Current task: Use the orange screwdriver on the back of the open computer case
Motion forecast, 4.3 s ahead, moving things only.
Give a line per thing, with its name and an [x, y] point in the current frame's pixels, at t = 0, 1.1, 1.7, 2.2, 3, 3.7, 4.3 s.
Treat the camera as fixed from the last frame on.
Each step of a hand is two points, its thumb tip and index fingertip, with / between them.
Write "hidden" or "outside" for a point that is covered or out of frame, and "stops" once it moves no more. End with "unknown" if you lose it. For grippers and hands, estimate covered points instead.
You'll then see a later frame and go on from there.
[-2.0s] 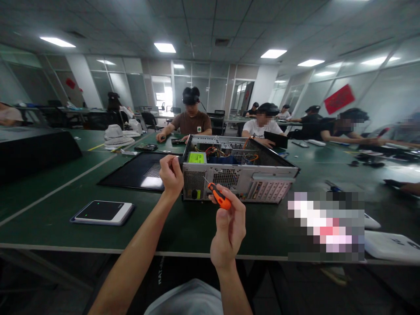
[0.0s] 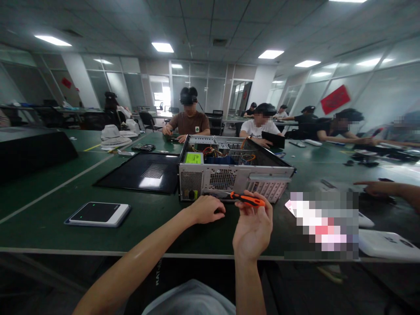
orange and black screwdriver: [241, 198] [237, 196] [236, 198] [223, 215] [199, 228] stops
left hand: [222, 215]/[224, 214] [227, 212]/[231, 211] [227, 214]/[230, 213] [219, 216]/[215, 211] [202, 205]/[199, 204] [202, 209]/[199, 209] [202, 209]/[199, 210]
right hand: [262, 204]/[256, 196] [254, 204]/[250, 194] [250, 207]/[247, 196] [223, 227]/[225, 216] [200, 252]/[192, 240] [193, 248]/[189, 240] [192, 251]/[191, 239]

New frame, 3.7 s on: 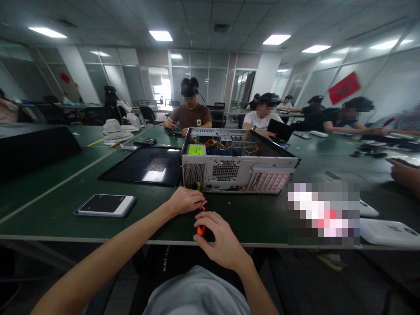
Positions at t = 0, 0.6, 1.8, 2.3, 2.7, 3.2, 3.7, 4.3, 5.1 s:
left hand: [205, 200]/[202, 201] [206, 200]/[202, 201] [204, 196]/[208, 187] [206, 195]/[223, 186] [206, 194]/[224, 180] stops
right hand: [197, 236]/[193, 229] [197, 239]/[196, 228] [197, 238]/[192, 221] [202, 230]/[197, 220] [196, 231]/[195, 218] [200, 229]/[196, 214] [195, 231]/[194, 225] [196, 229]/[195, 212] [197, 229]/[198, 223]

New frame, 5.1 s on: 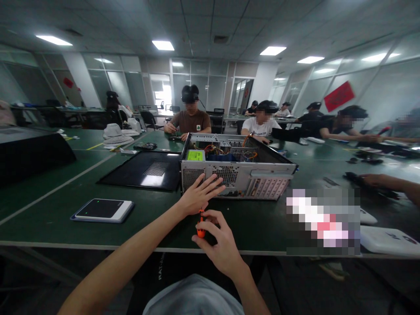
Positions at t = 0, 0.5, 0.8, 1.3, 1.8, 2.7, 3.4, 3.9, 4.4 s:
orange and black screwdriver: [201, 221] [204, 220] [204, 220] [201, 222] [202, 219] [198, 222] [202, 221] [202, 220] [214, 214]
right hand: [195, 235]/[196, 229] [201, 234]/[196, 227] [199, 231]/[196, 223] [198, 235]/[192, 225] [198, 232]/[195, 224] [191, 239]/[192, 224] [197, 233]/[193, 224] [196, 231]/[191, 220] [215, 222]/[210, 211]

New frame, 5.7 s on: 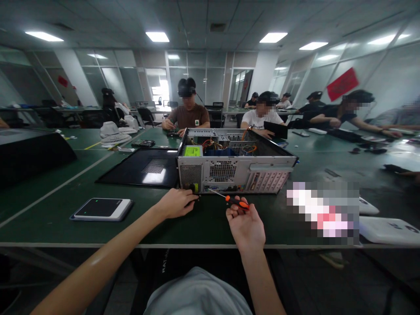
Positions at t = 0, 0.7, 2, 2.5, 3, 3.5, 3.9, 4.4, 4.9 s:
left hand: [192, 202]/[197, 198] [207, 203]/[204, 203] [196, 190]/[200, 187] [198, 188]/[202, 182] [201, 190]/[203, 185] stops

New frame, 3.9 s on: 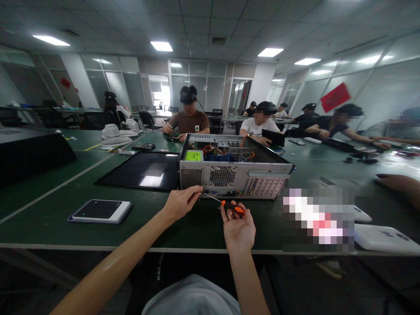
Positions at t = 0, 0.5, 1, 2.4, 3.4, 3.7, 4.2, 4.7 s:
orange and black screwdriver: [227, 205] [226, 204] [225, 204] [174, 192] [175, 190] [174, 192] [175, 191] [178, 187]
left hand: [199, 194]/[202, 188] [199, 193]/[201, 190] [198, 194]/[202, 191] [183, 171]/[173, 157] [176, 171]/[174, 163] [172, 148]/[175, 143] [207, 155]/[200, 151] [207, 154]/[200, 152]
right hand: [246, 207]/[240, 206] [245, 206]/[240, 206] [246, 204]/[239, 204] [159, 212]/[159, 198] [163, 207]/[168, 194] [160, 210]/[166, 196] [166, 212]/[162, 195] [169, 208]/[169, 191]

